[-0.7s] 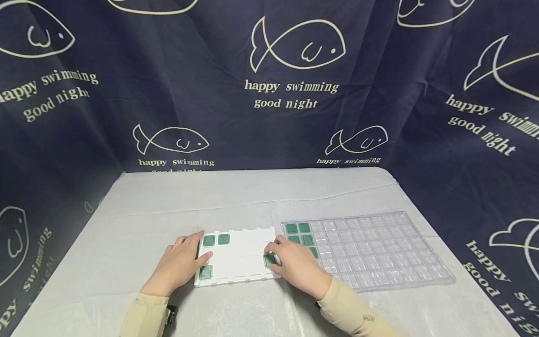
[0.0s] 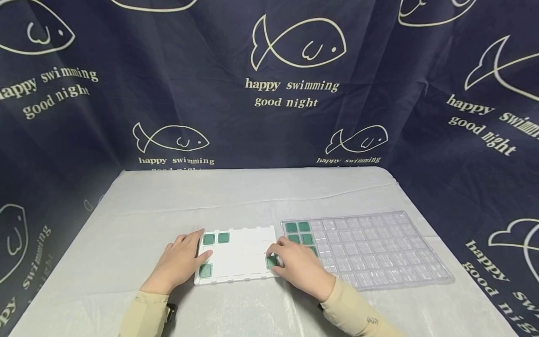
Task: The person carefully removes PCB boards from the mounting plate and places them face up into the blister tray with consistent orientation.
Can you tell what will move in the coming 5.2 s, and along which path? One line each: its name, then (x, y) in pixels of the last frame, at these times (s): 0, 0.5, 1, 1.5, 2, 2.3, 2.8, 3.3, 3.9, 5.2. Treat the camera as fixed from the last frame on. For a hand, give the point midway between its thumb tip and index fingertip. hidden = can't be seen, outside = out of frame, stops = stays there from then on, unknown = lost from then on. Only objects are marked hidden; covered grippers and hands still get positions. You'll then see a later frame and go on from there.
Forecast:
small green square PCB: (272, 262) (272, 262) (287, 262) (299, 265) (300, 266) (300, 267) (300, 268) (300, 267) (300, 267) hidden
right hand: (274, 265) (275, 265) (289, 266) (302, 269) (303, 270) (303, 270) (303, 271) (302, 272) (304, 270) (260, 263)

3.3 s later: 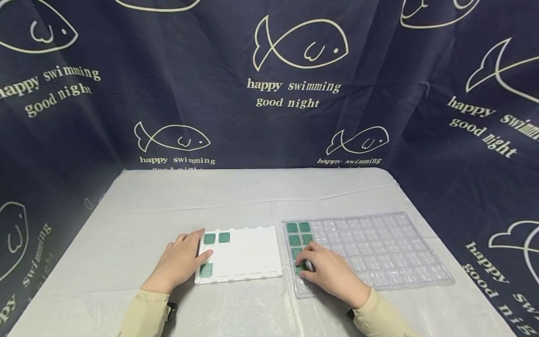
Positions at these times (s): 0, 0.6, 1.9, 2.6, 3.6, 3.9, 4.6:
right hand: (303, 272) (305, 270) (261, 263) (219, 270) (209, 267) (210, 267) (214, 272)

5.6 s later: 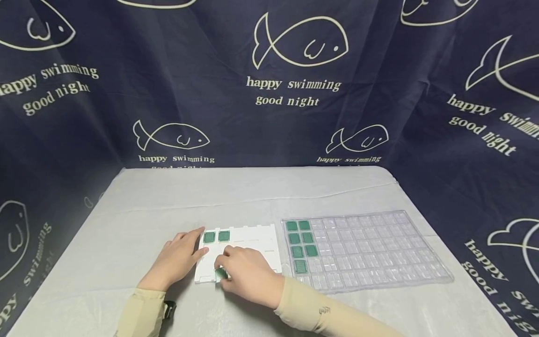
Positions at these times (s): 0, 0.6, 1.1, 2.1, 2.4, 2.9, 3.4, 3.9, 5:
small green square PCB: (221, 273) (241, 275) (260, 272) (292, 270) (300, 275) (305, 281) stops
right hand: (226, 277) (242, 281) (262, 276) (294, 274) (302, 278) (308, 284) (308, 285) (308, 285) (302, 281)

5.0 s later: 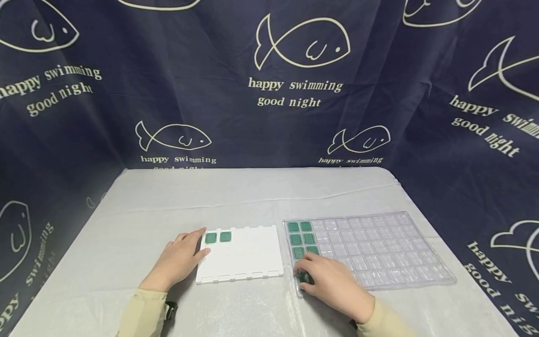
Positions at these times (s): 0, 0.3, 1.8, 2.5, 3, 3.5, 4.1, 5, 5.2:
small green square PCB: (226, 237) (226, 237) (224, 236) (226, 235) (228, 236) (233, 239) (241, 242) (260, 249) (266, 253)
right hand: (303, 283) (290, 271) (228, 239) (230, 237) (231, 240) (236, 241) (243, 245) (263, 254) (270, 256)

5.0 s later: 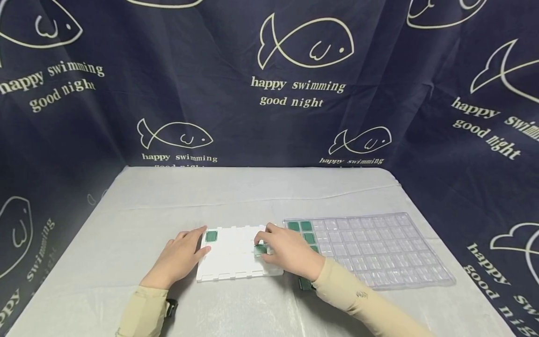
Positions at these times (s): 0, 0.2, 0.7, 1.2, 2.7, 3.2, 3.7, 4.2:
small green square PCB: (261, 248) (268, 252) (291, 258) (311, 265) (317, 265) (317, 265) (317, 264) hidden
right hand: (264, 253) (271, 255) (296, 261) (314, 265) (322, 268) (322, 268) (316, 264) (297, 255)

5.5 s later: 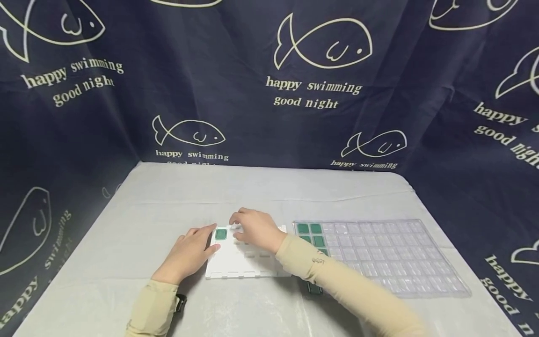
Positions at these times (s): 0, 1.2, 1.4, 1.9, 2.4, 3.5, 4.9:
small green square PCB: (221, 234) (221, 233) (223, 234) (226, 238) (232, 242) (265, 257) (329, 283)
right hand: (237, 231) (226, 234) (228, 235) (231, 240) (237, 244) (269, 260) (332, 285)

